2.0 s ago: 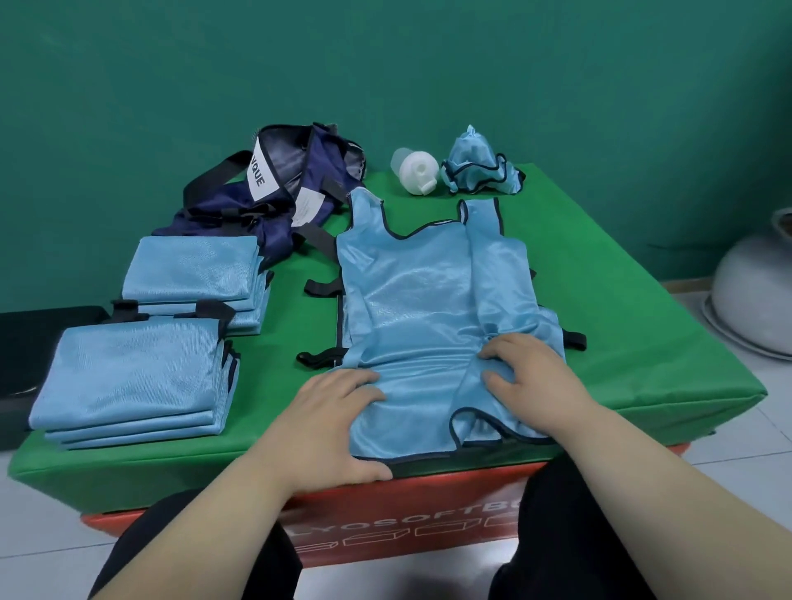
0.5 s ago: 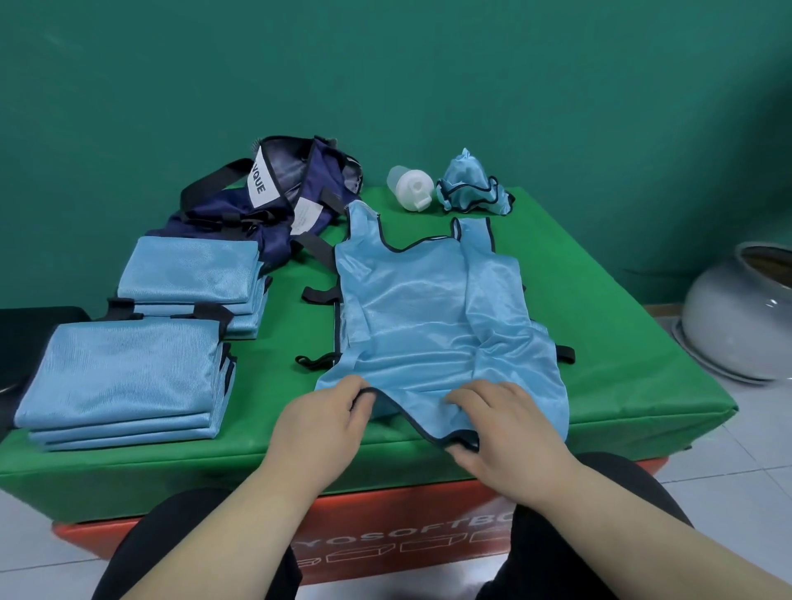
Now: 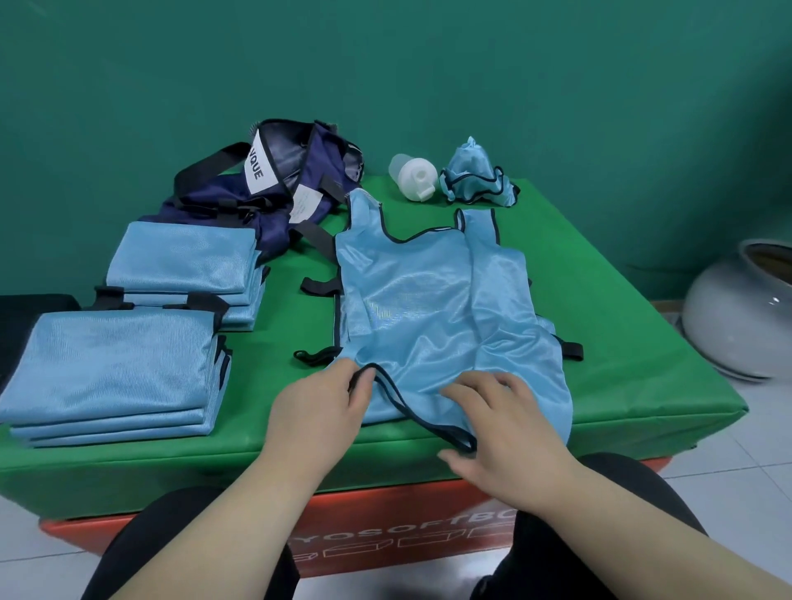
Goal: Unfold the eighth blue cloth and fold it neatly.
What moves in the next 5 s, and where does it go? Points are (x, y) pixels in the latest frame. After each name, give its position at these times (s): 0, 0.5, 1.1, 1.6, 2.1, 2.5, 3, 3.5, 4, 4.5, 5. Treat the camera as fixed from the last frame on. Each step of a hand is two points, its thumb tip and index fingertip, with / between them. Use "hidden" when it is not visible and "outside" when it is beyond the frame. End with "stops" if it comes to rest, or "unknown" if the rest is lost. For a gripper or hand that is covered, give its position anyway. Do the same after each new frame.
light blue vest with black trim: (443, 324) (439, 324) (434, 313) (440, 309) (475, 287) (525, 311) (624, 322) (607, 403) hidden hidden hidden
left hand: (373, 366)/(352, 392) (346, 346)/(344, 362) (339, 348)/(331, 372) (348, 378)/(355, 376) (309, 275)/(293, 305) (245, 131)/(212, 155) unknown
right hand: (442, 460)/(443, 391) (453, 457)/(437, 402) (492, 402)/(484, 393) (527, 381)/(521, 377) (619, 305)/(637, 316) (750, 235)/(786, 258) outside outside unknown

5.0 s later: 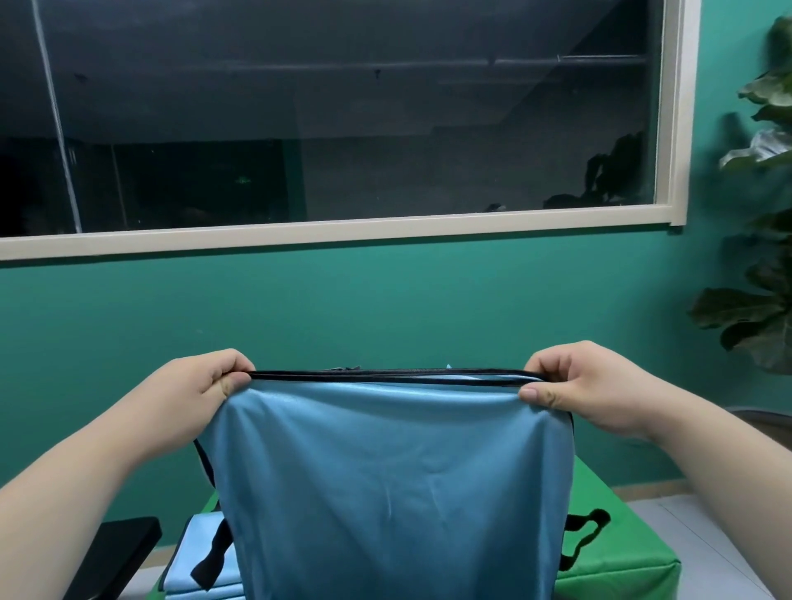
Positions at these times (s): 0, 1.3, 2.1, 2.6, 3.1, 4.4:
light blue vest with black trim: (396, 492) (425, 468) (436, 450) (414, 312) (433, 334) (448, 501)
left hand: (244, 373)/(256, 381) (250, 375)/(252, 377) (309, 384)/(314, 386) (316, 239)/(324, 238) (336, 316)/(341, 314) (363, 438)/(371, 434)
right hand: (512, 394)/(527, 399) (564, 331)/(565, 332) (526, 344)/(529, 342) (492, 223)/(492, 219) (540, 297)/(534, 294) (527, 430)/(531, 437)

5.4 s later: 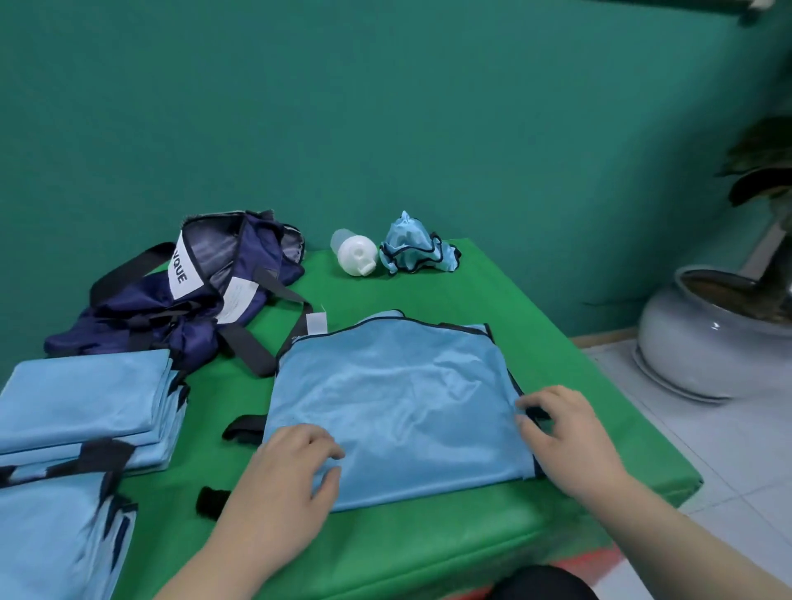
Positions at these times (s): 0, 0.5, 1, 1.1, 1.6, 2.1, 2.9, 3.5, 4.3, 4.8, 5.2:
light blue vest with black trim: (398, 411) (399, 415) (397, 412) (398, 412) (402, 409) (419, 418) (412, 545) (398, 483) (400, 487) (388, 489) (378, 485)
left hand: (335, 470)/(342, 463) (342, 496)/(342, 497) (338, 495)/(342, 491) (342, 506)/(341, 496) (282, 510)/(285, 501) (241, 498)/(271, 476) outside (261, 454)/(269, 425) (289, 525)/(301, 461) (303, 527)/(296, 446) (267, 469)/(274, 414)
right hand: (517, 419)/(515, 409) (544, 449)/(531, 432) (544, 471)/(541, 446) (535, 488)/(534, 460) (549, 463)/(544, 449) (602, 459)/(601, 457) (653, 504)/(636, 505) (512, 402)/(508, 369) (508, 455)/(491, 410) (483, 460)/(472, 405) (320, 559)/(311, 510)

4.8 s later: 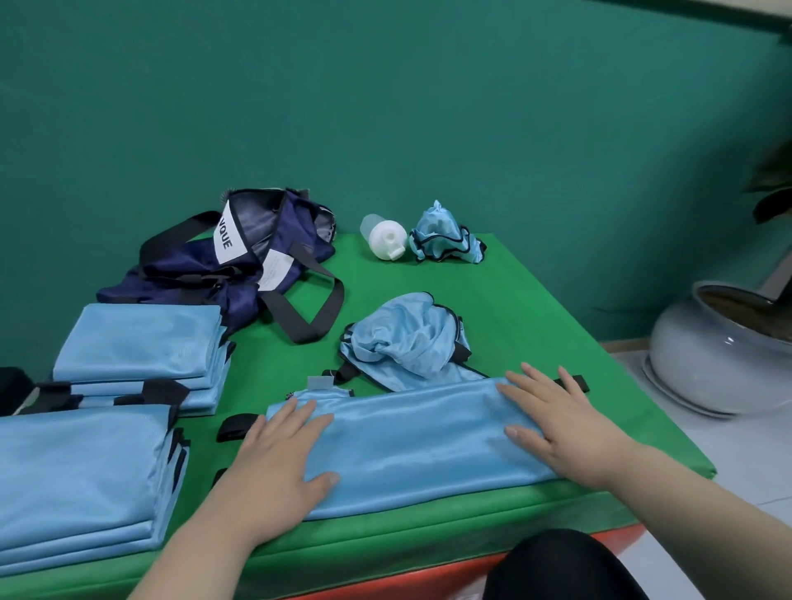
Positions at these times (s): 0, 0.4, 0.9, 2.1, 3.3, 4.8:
light blue vest with black trim: (418, 445) (410, 438) (378, 445) (356, 446) (349, 480) (355, 411)
left hand: (342, 469)/(334, 401) (309, 418)/(316, 370) (252, 408)/(286, 376) (316, 481)/(327, 415) (263, 118)/(247, 134) (332, 380)/(333, 379)
right hand: (509, 426)/(497, 380) (356, 498)/(348, 458) (277, 516)/(281, 496) (379, 389)/(389, 407) (501, 194)/(489, 144) (374, 300)/(377, 288)

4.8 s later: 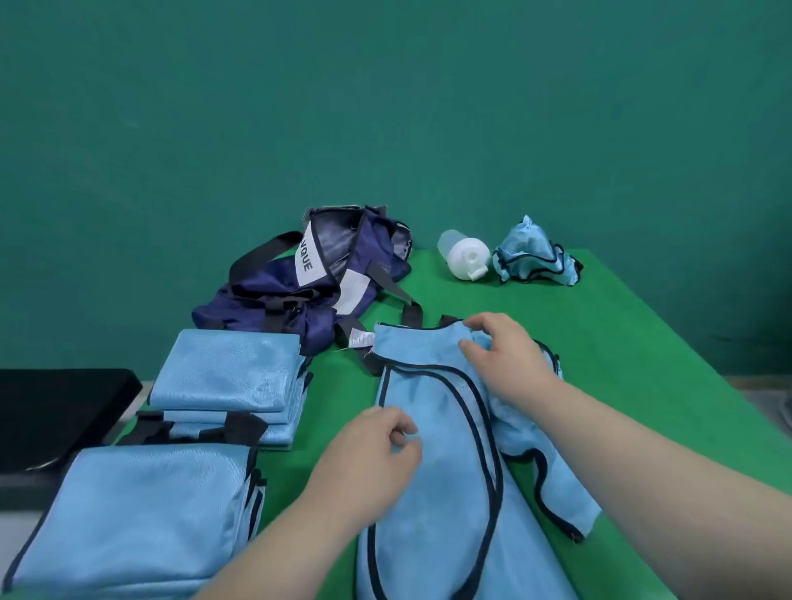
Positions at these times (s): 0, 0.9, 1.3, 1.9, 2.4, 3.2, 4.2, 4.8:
light blue vest with black trim: (439, 470) (444, 497) (443, 502) (434, 499) (444, 538) outside (441, 495) (443, 505)
left hand: (418, 438)/(419, 437) (382, 528)/(378, 493) outside outside/(405, 599) outside outside (386, 426)/(387, 412) (427, 496)/(418, 424)
right hand: (463, 340)/(466, 324) outside outside outside outside outside (471, 414)/(476, 406) (441, 463)/(437, 410)

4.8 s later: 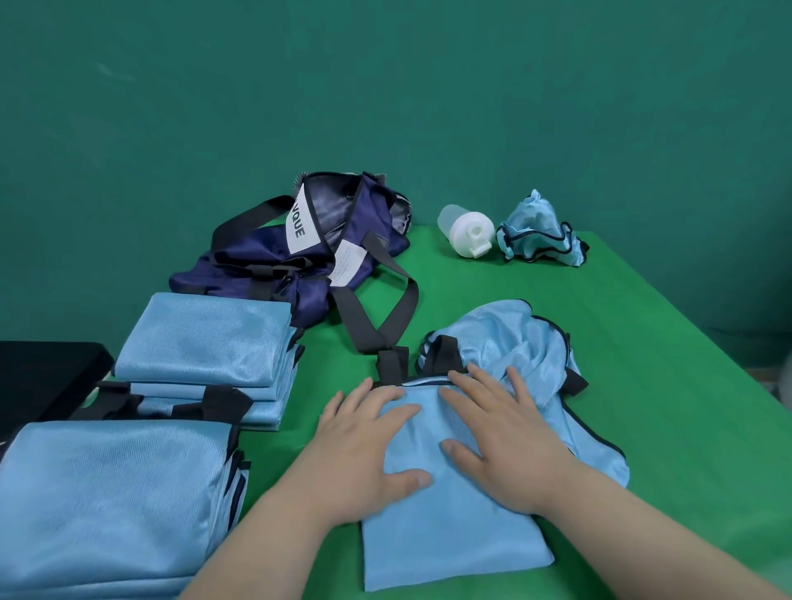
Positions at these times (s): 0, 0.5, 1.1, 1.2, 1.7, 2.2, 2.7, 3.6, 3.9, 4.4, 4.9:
light blue vest with black trim: (445, 485) (443, 493) (435, 482) (434, 485) (435, 475) (438, 475) (474, 543) (448, 524) (464, 527) (448, 528) (452, 547)
left hand: (430, 474)/(419, 399) (428, 487)/(420, 408) outside/(419, 556) outside/(418, 564) (399, 575)/(409, 551) (409, 576)/(408, 550) outside/(443, 591) (396, 494)/(397, 466) (437, 512)/(431, 473) (425, 535)/(405, 472) (404, 557)/(395, 496)
right hand: (445, 440)/(439, 385) (445, 449)/(438, 394) (500, 593)/(480, 540) (513, 587)/(492, 542) (513, 554)/(502, 545) (517, 548)/(505, 538) (560, 594)/(557, 564) (487, 473)/(487, 445) (485, 474)/(483, 449) (470, 528)/(472, 437) (501, 514)/(471, 464)

